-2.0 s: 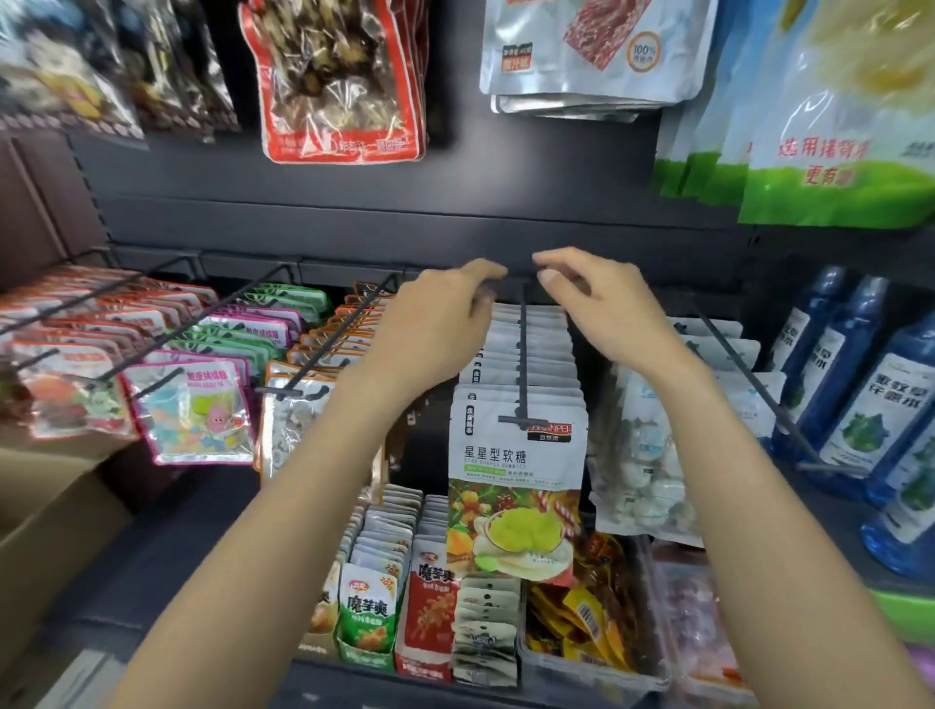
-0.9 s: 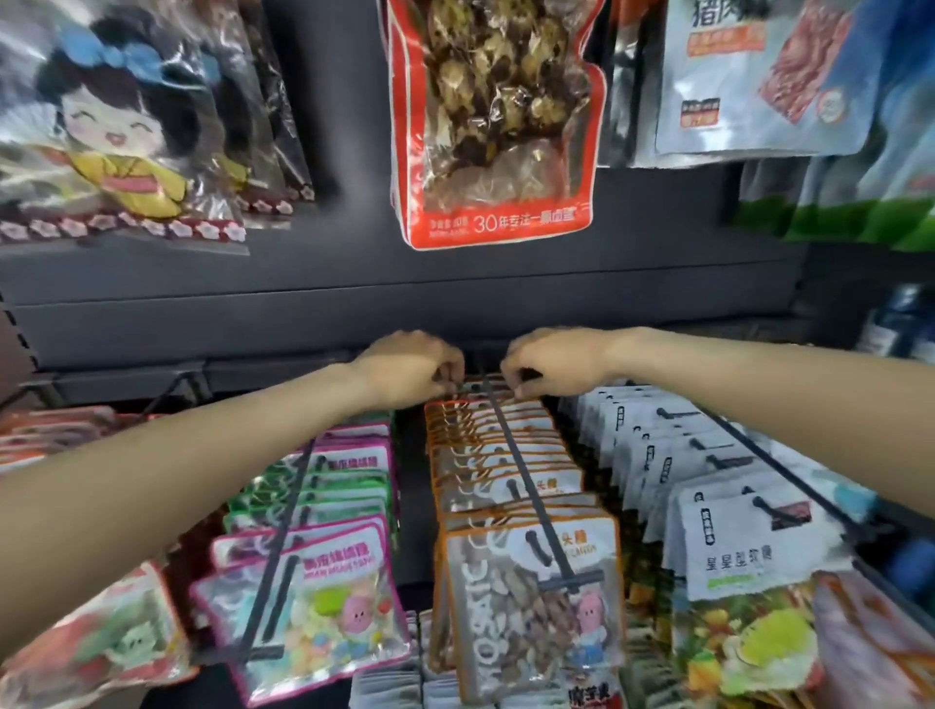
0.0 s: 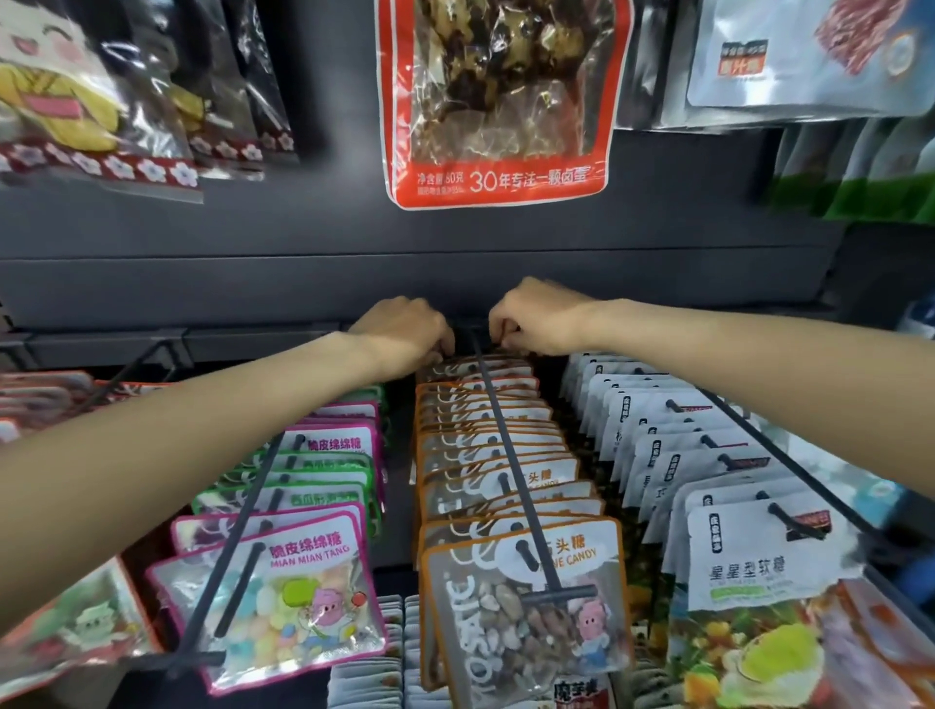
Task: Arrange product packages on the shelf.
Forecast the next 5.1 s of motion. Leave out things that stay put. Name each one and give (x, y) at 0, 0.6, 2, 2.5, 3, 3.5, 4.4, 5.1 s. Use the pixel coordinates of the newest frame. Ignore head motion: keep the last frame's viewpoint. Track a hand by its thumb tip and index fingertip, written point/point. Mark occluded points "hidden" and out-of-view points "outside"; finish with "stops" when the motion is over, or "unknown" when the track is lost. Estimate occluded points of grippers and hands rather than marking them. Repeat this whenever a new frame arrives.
row of orange-edged stone candy packets: (511, 534) (516, 538) (524, 575) (511, 599) (512, 579) (515, 555) (525, 571) (527, 543)
left hand: (442, 347)/(458, 342) (437, 347)/(450, 345) (431, 360)/(455, 304) (459, 478)/(408, 426) (494, 537)/(421, 444) (548, 611)/(425, 477) (526, 559)/(490, 462) (508, 539)/(486, 470)
right hand: (504, 337)/(493, 338) (506, 341)/(497, 346) (607, 319)/(554, 316) (576, 447)/(596, 399) (562, 526)/(573, 459) (530, 573)/(580, 475) (570, 449)/(548, 437) (503, 468)/(506, 474)

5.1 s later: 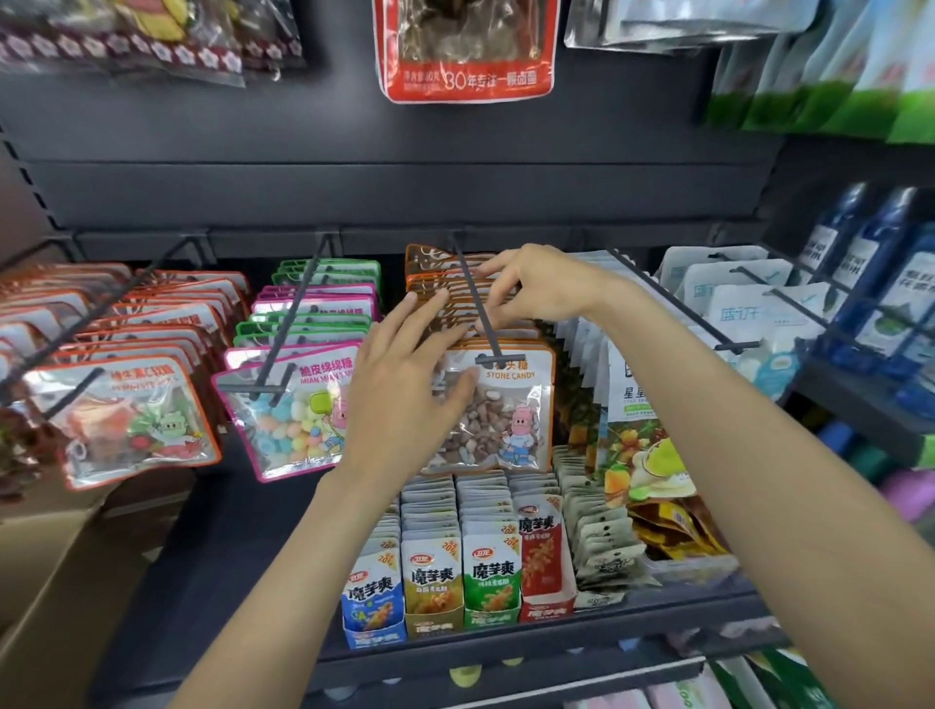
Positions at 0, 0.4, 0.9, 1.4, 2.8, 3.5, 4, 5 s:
row of orange-edged stone candy packets: (489, 368) (486, 368) (483, 371) (483, 375) (485, 367) (482, 376) (480, 381) (473, 387)
left hand: (475, 362)/(460, 320) (465, 352)/(460, 327) (471, 319)/(461, 322) (448, 343)/(453, 309) (463, 313)/(464, 286) (453, 303)/(467, 287) (445, 294)/(458, 280) (445, 267)/(436, 248)
right hand: (473, 320)/(475, 325) (478, 306)/(481, 309) (483, 316)/(489, 322) (505, 381)/(500, 332) (467, 383)/(477, 299) (501, 311)/(473, 314) (494, 285)/(470, 296) (486, 270)/(490, 277)

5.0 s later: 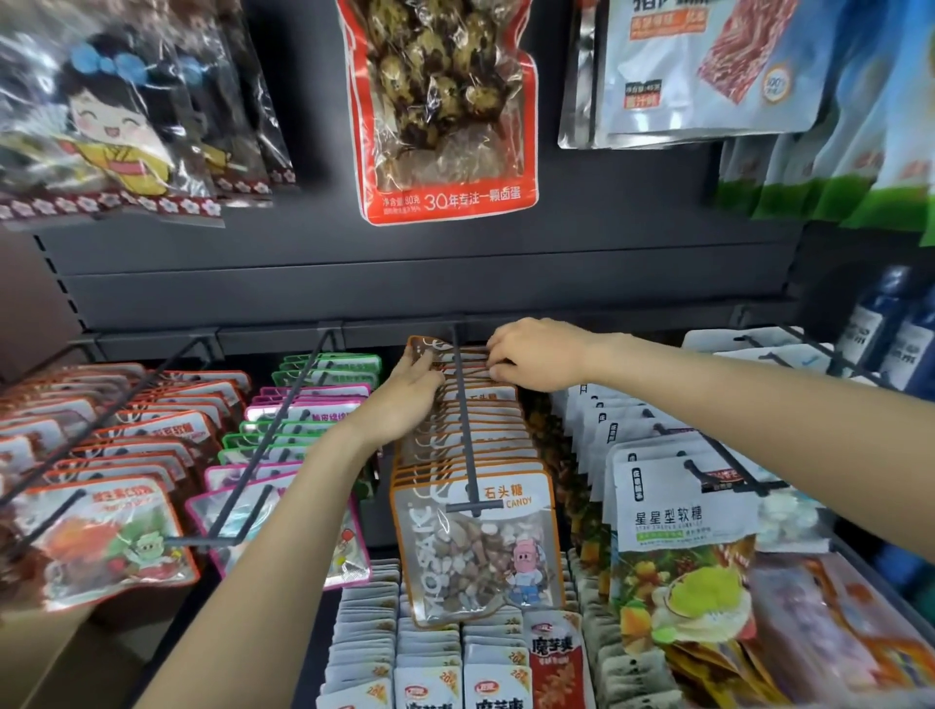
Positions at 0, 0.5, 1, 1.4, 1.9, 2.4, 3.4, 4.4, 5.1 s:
row of pink and green marshmallow packets: (285, 475) (285, 475) (285, 475) (285, 475) (285, 475) (285, 475) (285, 475) (285, 475) (343, 490)
left hand: (442, 364)/(437, 340) (431, 357)/(440, 365) (432, 362)/(429, 362) (429, 361)/(437, 366) (435, 364)/(437, 373) (433, 361)/(432, 362) (438, 349)/(426, 339) (211, 383)/(235, 374) (309, 356)/(315, 357)
right hand: (484, 368)/(491, 371) (455, 403)/(472, 355) (484, 340)/(497, 346) (489, 339)/(485, 344) (497, 347)/(489, 346) (496, 327)/(498, 335) (495, 328)/(488, 331) (323, 354)/(315, 338) (358, 359)/(368, 368)

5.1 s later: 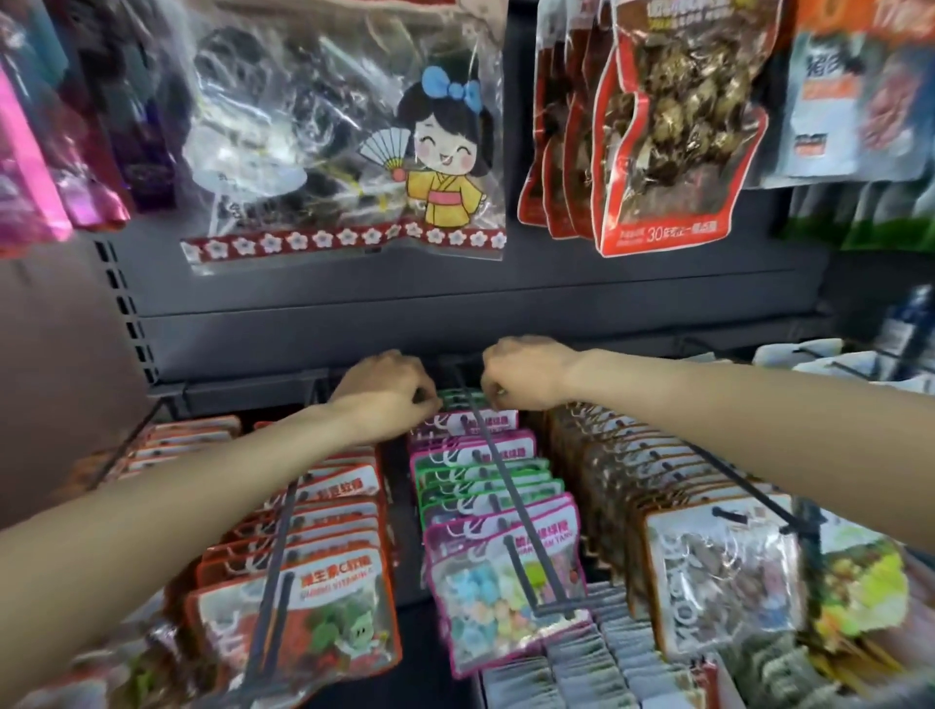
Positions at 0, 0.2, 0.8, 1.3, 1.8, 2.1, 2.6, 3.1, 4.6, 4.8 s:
row of pink and green marshmallow packets: (497, 534) (497, 535) (497, 541) (498, 537) (497, 539) (499, 538) (498, 537) (503, 542) (511, 553) (511, 553)
left hand: (447, 392)/(442, 394) (437, 409)/(434, 403) (466, 451)/(462, 417) (457, 418)/(449, 417) (463, 430)/(455, 421) (456, 426)/(449, 422) (457, 446)/(453, 434) (452, 470)/(451, 461) (418, 402)/(455, 385) (464, 459)/(477, 414)
right hand: (496, 392)/(498, 401) (497, 396)/(494, 402) (503, 445)/(481, 421) (494, 427)/(496, 425) (492, 431)/(501, 424) (495, 436)/(498, 430) (489, 427)/(492, 425) (497, 456)/(495, 452) (596, 397)/(551, 394) (561, 430)/(525, 397)

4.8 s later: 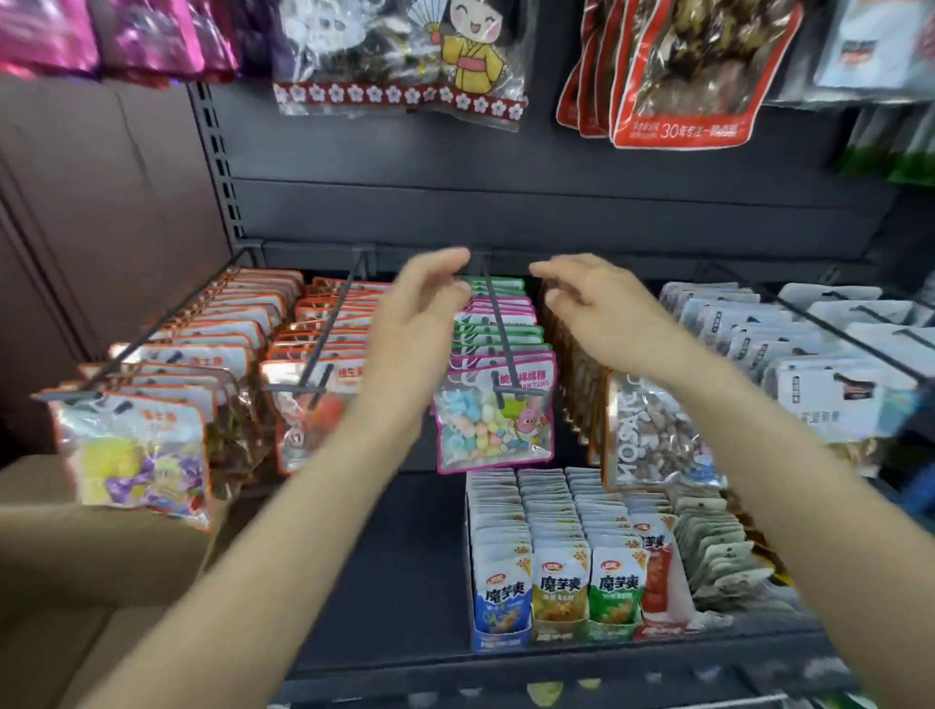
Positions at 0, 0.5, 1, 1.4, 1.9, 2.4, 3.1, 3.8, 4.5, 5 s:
left hand: (462, 285)/(476, 252) (461, 336)/(431, 315) (465, 328)/(457, 301) (447, 339)/(446, 306) (470, 290)/(459, 270) (472, 294)/(459, 271) (472, 277)/(477, 243) (480, 345)/(450, 303) (468, 347)/(446, 304) (474, 334)/(459, 301)
right hand: (548, 289)/(526, 265) (525, 351)/(536, 330) (522, 359)/(542, 316) (521, 352)/(532, 317) (505, 303)/(509, 267) (497, 293)/(507, 275) (536, 268)/(531, 237) (508, 379)/(536, 337) (508, 392)/(555, 341) (507, 323)/(508, 300)

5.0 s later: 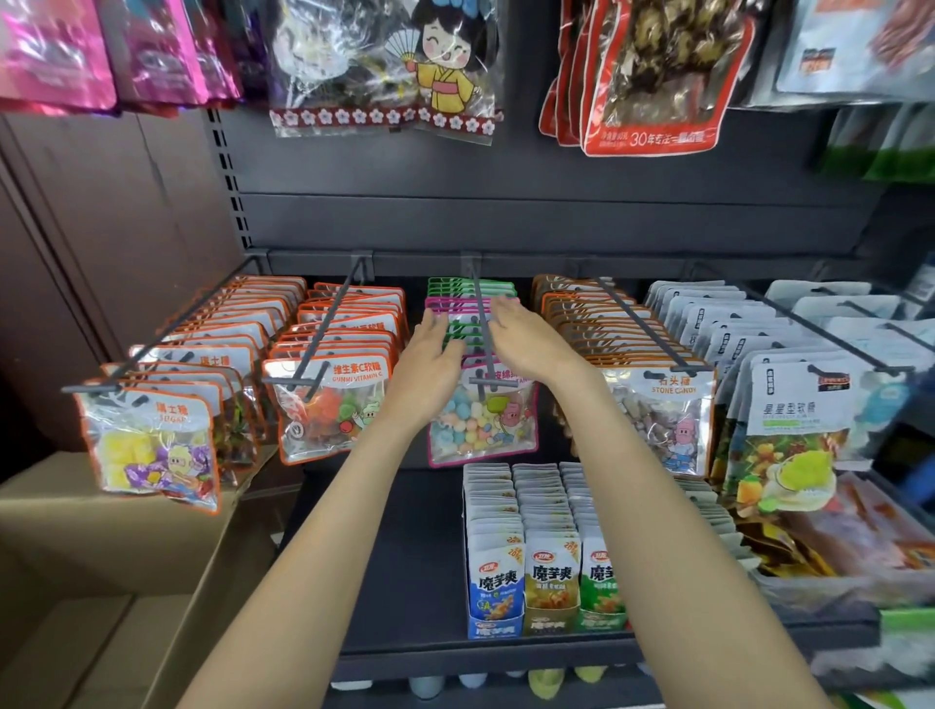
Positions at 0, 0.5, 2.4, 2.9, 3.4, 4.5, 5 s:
row of orange vitamin C gummy packets: (333, 374) (333, 374) (364, 387) (361, 381) (360, 384) (343, 374) (344, 377)
left hand: (460, 332)/(448, 302) (459, 337)/(445, 304) (334, 300)/(356, 278) unknown
right hand: (494, 323)/(496, 301) (488, 329)/(495, 307) (360, 304)/(369, 284) (362, 306)/(369, 295) (364, 297)/(370, 294) (341, 352)/(366, 313) (347, 370)/(370, 313)

